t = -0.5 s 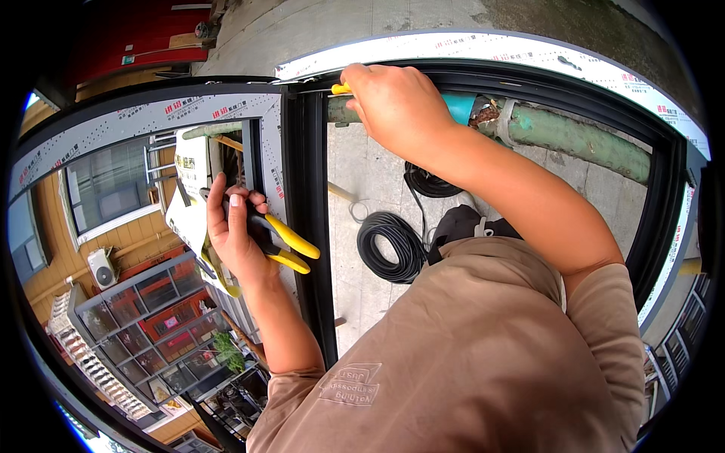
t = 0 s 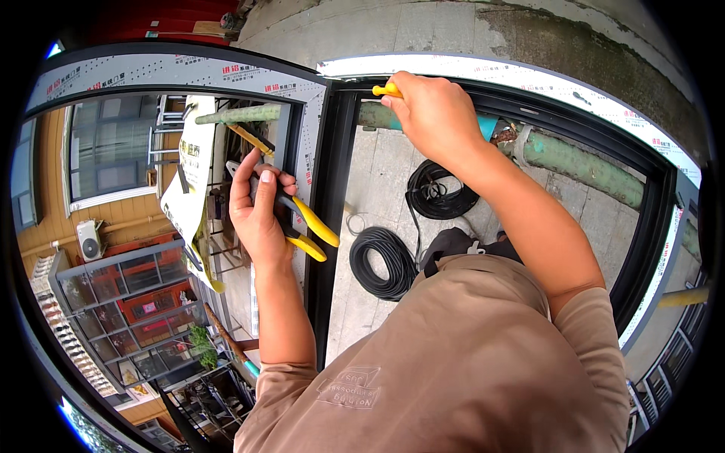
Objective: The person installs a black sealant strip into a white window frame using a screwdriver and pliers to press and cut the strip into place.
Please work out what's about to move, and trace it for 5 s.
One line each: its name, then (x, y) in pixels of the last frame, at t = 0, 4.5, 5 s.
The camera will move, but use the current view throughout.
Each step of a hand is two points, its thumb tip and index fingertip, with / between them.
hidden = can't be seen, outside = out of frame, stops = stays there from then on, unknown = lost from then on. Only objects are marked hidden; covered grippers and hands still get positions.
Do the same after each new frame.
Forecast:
yellow-handled pliers: (281, 204) (447, 236) (454, 226)
yellow-handled screwdriver: (385, 91) (429, 202) (432, 188)
left hand: (268, 172)/(258, 149) (427, 201)/(443, 198) (435, 193)/(451, 192)

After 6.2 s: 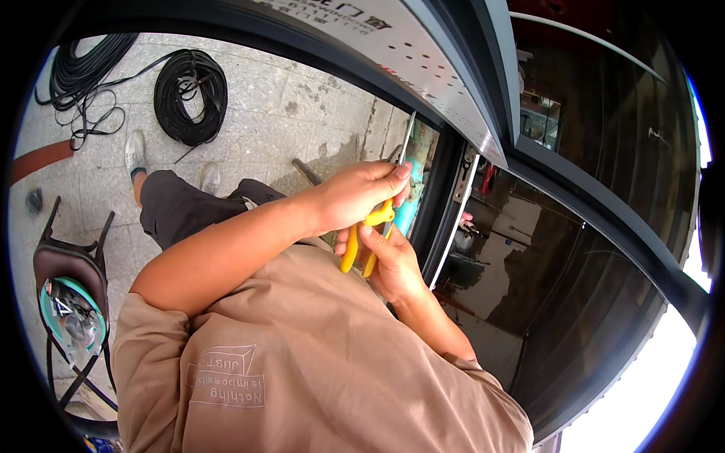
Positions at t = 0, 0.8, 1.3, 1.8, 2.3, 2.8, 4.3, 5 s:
yellow-handled pliers: (368, 232) (414, 206) (430, 208) (447, 198) (464, 187) (470, 185) (626, 280) (616, 313)
yellow-handled screwdriver: (394, 190) (370, 197) (373, 176) (368, 142) (365, 140) (366, 142) (439, 134) (456, 136)
left hand: (402, 172)/(413, 185) (360, 207)/(337, 214) (367, 171)/(376, 173) (360, 144)/(371, 141) (360, 143)/(366, 142) (362, 147)/(370, 145) (434, 139)/(436, 131) (453, 140)/(451, 134)
right hand: (367, 225)/(353, 218) (407, 198)/(401, 189) (431, 201)/(426, 189) (435, 223)/(448, 197) (456, 214)/(472, 192) (459, 203)/(486, 180) (649, 289)/(647, 258) (632, 301)/(628, 281)

